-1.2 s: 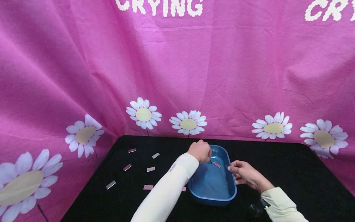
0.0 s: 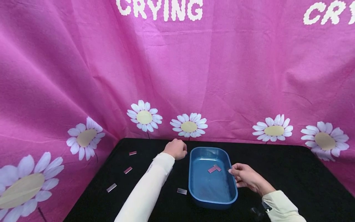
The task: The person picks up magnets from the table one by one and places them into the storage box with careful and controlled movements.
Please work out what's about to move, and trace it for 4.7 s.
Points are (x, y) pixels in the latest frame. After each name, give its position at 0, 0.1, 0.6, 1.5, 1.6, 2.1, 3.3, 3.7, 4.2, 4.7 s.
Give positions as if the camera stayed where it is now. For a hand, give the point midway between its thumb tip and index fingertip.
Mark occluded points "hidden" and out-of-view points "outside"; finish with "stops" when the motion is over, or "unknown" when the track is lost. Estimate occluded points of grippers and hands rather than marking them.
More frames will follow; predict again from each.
small rectangular metal magnet: (182, 191) (182, 191) (182, 191) (182, 191) (182, 191) (182, 191) (183, 189) (183, 188) (180, 187) (177, 178)
left hand: (187, 151) (184, 151) (177, 155) (182, 173) (182, 176) (183, 182) (182, 187) (182, 188) (180, 187) (176, 177)

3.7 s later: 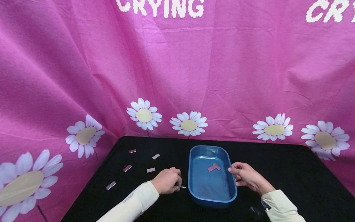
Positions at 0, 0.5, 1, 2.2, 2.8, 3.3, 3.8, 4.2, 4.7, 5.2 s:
small rectangular metal magnet: (183, 187) (180, 186) (176, 176) (188, 160) (197, 165) (202, 164) (200, 164) (202, 162) (204, 164) (204, 169)
left hand: (181, 186) (179, 185) (175, 175) (187, 159) (197, 161) (201, 161) (200, 160) (201, 157) (204, 160) (203, 162)

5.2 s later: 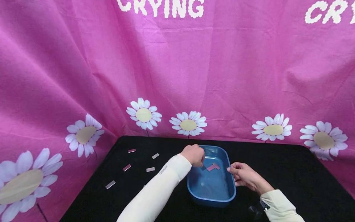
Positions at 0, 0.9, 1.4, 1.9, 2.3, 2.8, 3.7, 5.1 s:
small rectangular metal magnet: (204, 168) (206, 172) (208, 174) stops
left hand: (203, 162) (206, 165) (207, 165) (201, 161) (191, 152) (171, 148) (154, 157) (156, 156)

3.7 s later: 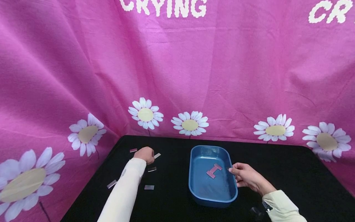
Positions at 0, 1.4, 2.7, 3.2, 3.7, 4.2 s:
small rectangular metal magnet: (157, 155) (158, 155) (157, 155) (162, 153) (170, 152) (175, 147)
left hand: (156, 157) (157, 156) (157, 155) (161, 154) (169, 151) (174, 146)

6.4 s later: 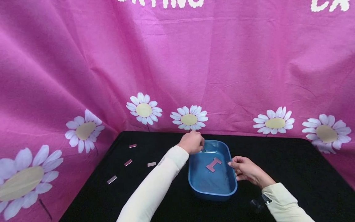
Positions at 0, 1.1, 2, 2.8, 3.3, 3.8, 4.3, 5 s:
small rectangular metal magnet: (203, 150) hidden (198, 160) stops
left hand: (204, 146) (207, 149) (198, 141) (162, 138) (153, 140) (135, 147) (134, 150) (136, 148)

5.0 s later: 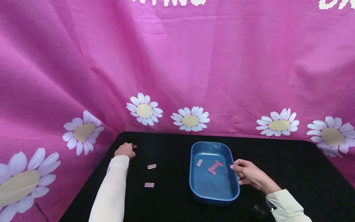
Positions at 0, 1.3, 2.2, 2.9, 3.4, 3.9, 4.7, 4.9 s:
small rectangular metal magnet: (135, 146) (135, 147) (135, 147) (135, 140) (145, 134) (157, 133) (183, 144) (186, 148)
left hand: (137, 150) (136, 149) (136, 149) (137, 141) (147, 135) (158, 133) (182, 141) (185, 145)

